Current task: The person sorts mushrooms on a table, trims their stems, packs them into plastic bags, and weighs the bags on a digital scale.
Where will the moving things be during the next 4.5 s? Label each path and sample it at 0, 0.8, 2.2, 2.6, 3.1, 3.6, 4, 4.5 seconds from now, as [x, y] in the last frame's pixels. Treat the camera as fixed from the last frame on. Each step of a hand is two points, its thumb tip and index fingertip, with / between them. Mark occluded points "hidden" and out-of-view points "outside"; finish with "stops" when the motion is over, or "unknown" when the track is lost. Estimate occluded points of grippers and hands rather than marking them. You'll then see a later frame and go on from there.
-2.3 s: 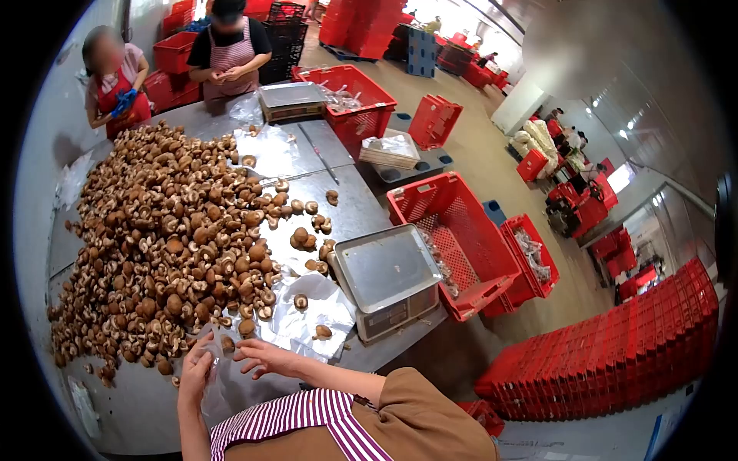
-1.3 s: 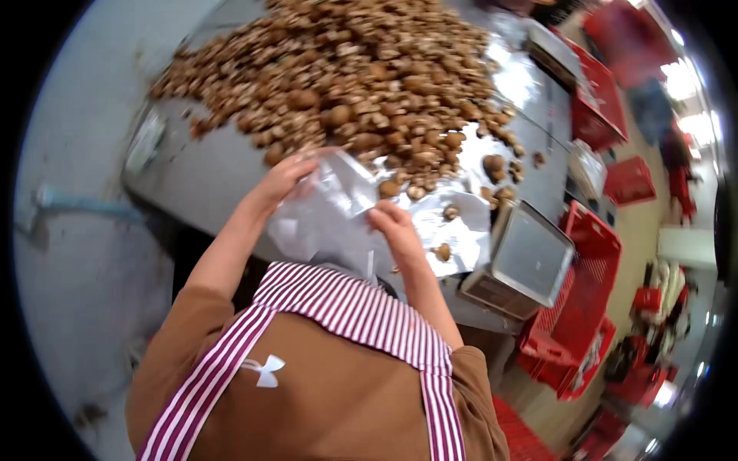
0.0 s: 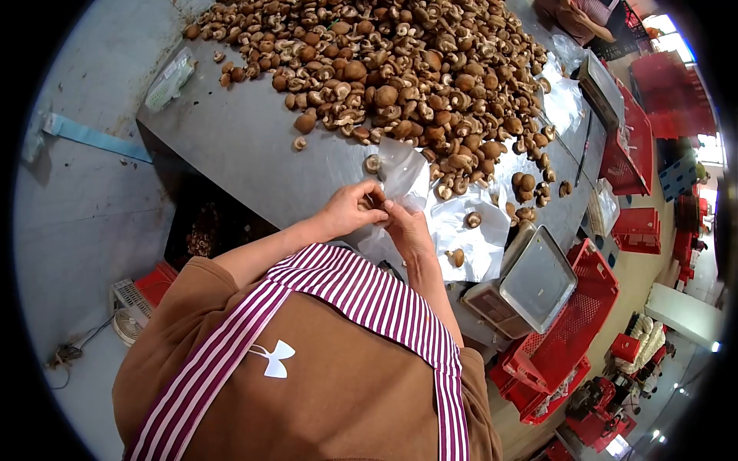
clear plastic bag: [398, 190] [383, 202] [361, 213] [398, 220] [355, 203] [351, 134] [362, 127] [373, 130]
left hand: [383, 213]/[381, 203] [333, 184]/[327, 172] [313, 187]/[316, 184] [334, 198]/[347, 208] [301, 188]/[320, 184] [325, 83]/[327, 92] [333, 79]/[344, 89] [357, 84]/[359, 88]
right hand: [387, 203]/[385, 199] [448, 208]/[449, 211] [412, 227]/[411, 222] [471, 211]/[464, 200] [411, 206]/[401, 200] [400, 138]/[387, 143] [425, 114]/[404, 115] [419, 103]/[413, 108]

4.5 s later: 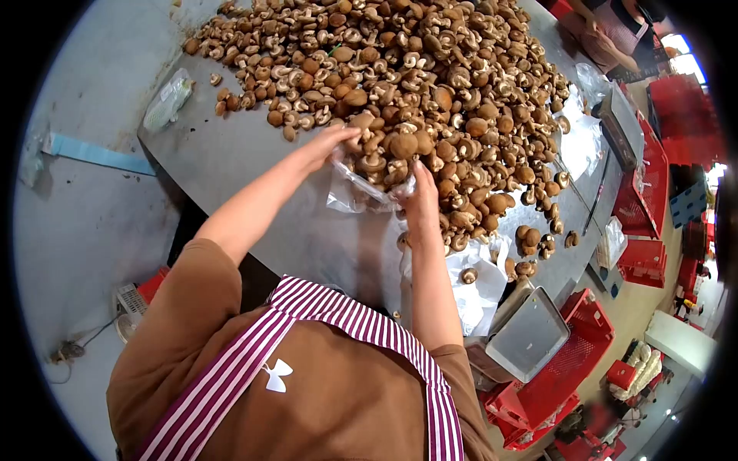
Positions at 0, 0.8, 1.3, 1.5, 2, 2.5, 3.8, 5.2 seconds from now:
clear plastic bag: [369, 184] [364, 231] [355, 251] [355, 254] [362, 271] [412, 308] [546, 360] [546, 370]
scoop of brown mushrooms: [384, 152] [369, 223] [359, 247] [357, 250] [363, 267] [405, 298] [544, 353] [544, 364]
left hand: [355, 128]/[358, 130] [340, 214]/[349, 209] [323, 228]/[328, 227] [322, 235]/[330, 239] [314, 270]/[323, 278] [378, 305]/[386, 308] [549, 350]/[550, 337] [548, 365]/[556, 349]
right hand: [420, 163]/[415, 161] [398, 237]/[404, 217] [407, 249]/[410, 238] [401, 253]/[407, 238] [420, 270]/[415, 267] [469, 313]/[465, 312] [552, 375]/[556, 367] [555, 382]/[564, 374]

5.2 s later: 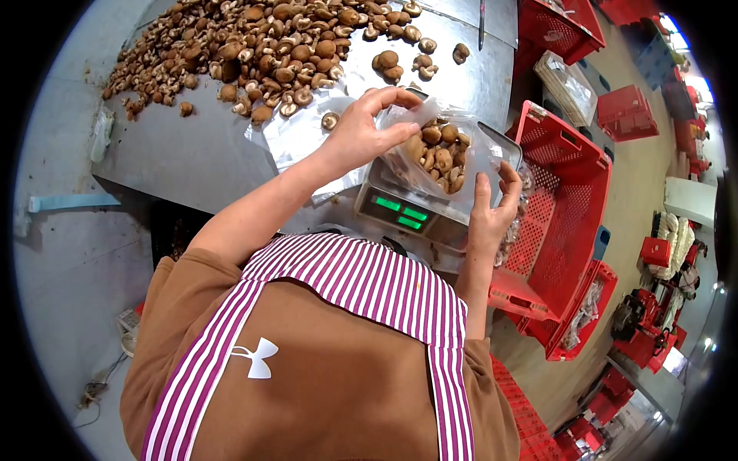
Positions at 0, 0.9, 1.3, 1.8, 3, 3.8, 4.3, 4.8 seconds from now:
clear plastic bag: [438, 152] [440, 156] [440, 158] [428, 152] [414, 151] [481, 91] [472, 69] [472, 69]
scoop of brown mushrooms: [439, 153] [438, 157] [436, 157] [430, 153] [412, 155] [481, 94] [474, 70] [474, 70]
left hand: [411, 128]/[413, 104] [434, 130]/[430, 114] [413, 126]/[421, 130] [444, 179]/[455, 172] [392, 83]/[403, 86] [381, 159]/[392, 148] [304, 176]/[308, 171] [299, 170]/[299, 156]
right hand: [483, 177]/[501, 165] [484, 171]/[496, 166] [514, 187]/[510, 177] [478, 160]/[461, 138] [437, 168]/[439, 158] [507, 73]/[507, 76] [397, 89]/[390, 81] [333, 142]/[334, 137]

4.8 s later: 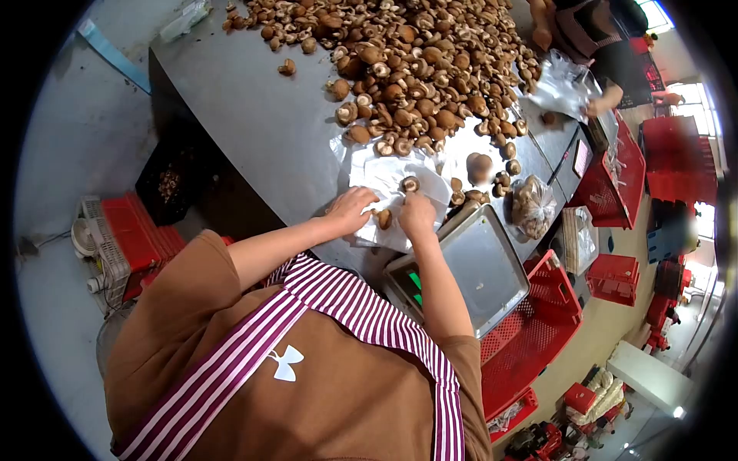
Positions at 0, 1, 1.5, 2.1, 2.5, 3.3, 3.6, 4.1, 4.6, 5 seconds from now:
small knife: hidden hidden hidden hidden hidden hidden hidden [373, 250] [357, 260] [357, 260]
small brown mushroom: hidden hidden hidden hidden hidden [351, 116] [348, 126] [346, 152] [333, 158] [313, 166]
brown mushroom: [383, 218] [383, 218] [406, 149] hidden hidden hidden hidden hidden hidden hidden
stack of plastic bags: [398, 190] [389, 184] [383, 192] [388, 181] stops
left hand: [368, 212]/[376, 200] [371, 194]/[374, 193] [347, 187]/[349, 183] [342, 162]/[347, 163] [335, 162]/[340, 164] [347, 119]/[357, 117] [347, 135]/[357, 125] [345, 146]/[348, 150] [333, 152]/[335, 157] [311, 175]/[315, 162]
right hand: [406, 205]/[408, 201] [402, 196]/[400, 197] [406, 129]/[414, 136] [405, 131]/[412, 137] [401, 127]/[414, 131] [380, 130]/[382, 123] [382, 165]/[389, 157] [366, 251]/[386, 253] [349, 269]/[358, 277] [348, 268]/[358, 274]

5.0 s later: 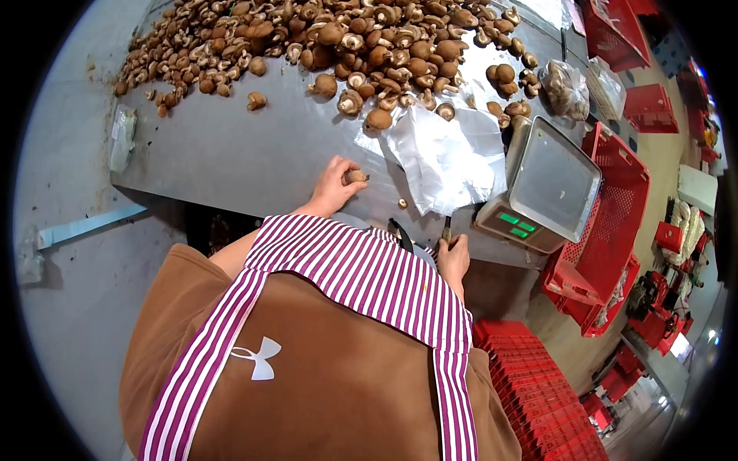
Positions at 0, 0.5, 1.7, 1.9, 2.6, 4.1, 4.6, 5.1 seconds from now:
small knife: [446, 230] [412, 214] [372, 203] [404, 216] hidden hidden hidden hidden
small brown mushroom: [356, 176] [350, 184] [346, 185] [340, 183] [318, 208] [441, 161] [439, 164] [440, 166]
left hand: [361, 186]/[356, 171] [355, 193]/[345, 178] [354, 188]/[343, 182] [349, 186]/[340, 181] [319, 213]/[314, 204] [405, 177]/[402, 164] [392, 173]/[390, 162] [392, 173]/[389, 166]
right hand: [443, 242]/[454, 242] [413, 226]/[418, 222] [382, 216]/[386, 216] [402, 221]/[408, 221] [332, 206]/[330, 203] [408, 155]/[420, 165] [403, 166]/[405, 163] [399, 166]/[399, 161]

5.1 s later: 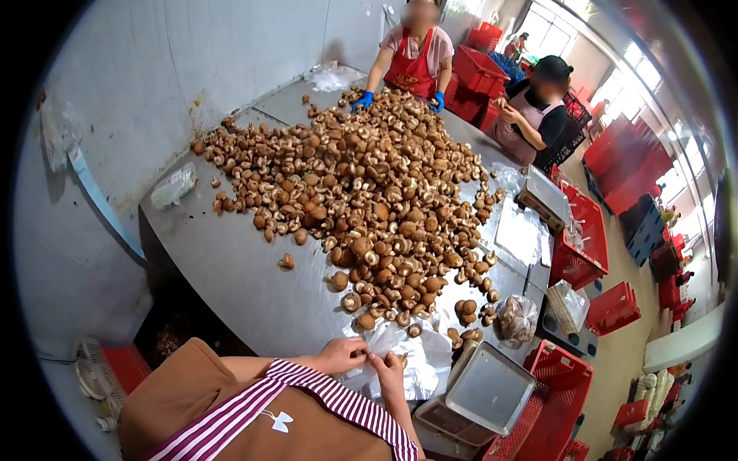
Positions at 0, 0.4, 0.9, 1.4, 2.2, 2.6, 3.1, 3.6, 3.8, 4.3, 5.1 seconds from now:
clear plastic bag: [375, 346] [369, 350] [330, 320] [313, 307] [309, 307] [327, 300] [320, 315] [314, 322] [336, 328] [337, 331] [321, 328]
stack of plastic bags: [415, 363] [413, 362] [405, 358] [407, 363] [397, 356] stops
left hand: [365, 359]/[365, 354] [362, 356]/[360, 353] [307, 299]/[311, 301] [278, 305]/[281, 306] [275, 310]/[277, 310] [297, 303]/[299, 302] [289, 311]/[291, 309] [283, 306]/[285, 304] [286, 298]/[286, 290] [322, 338]/[322, 336] [315, 345]/[322, 323]
right hand: [371, 356]/[372, 353] [365, 359]/[368, 357] [424, 367]/[432, 367] [406, 364]/[417, 356] [426, 301]/[436, 293] [416, 349]/[425, 341] [341, 308]/[351, 301] [324, 330]/[320, 331] [329, 328]/[329, 332] [327, 329]/[328, 333] [318, 336]/[325, 341]

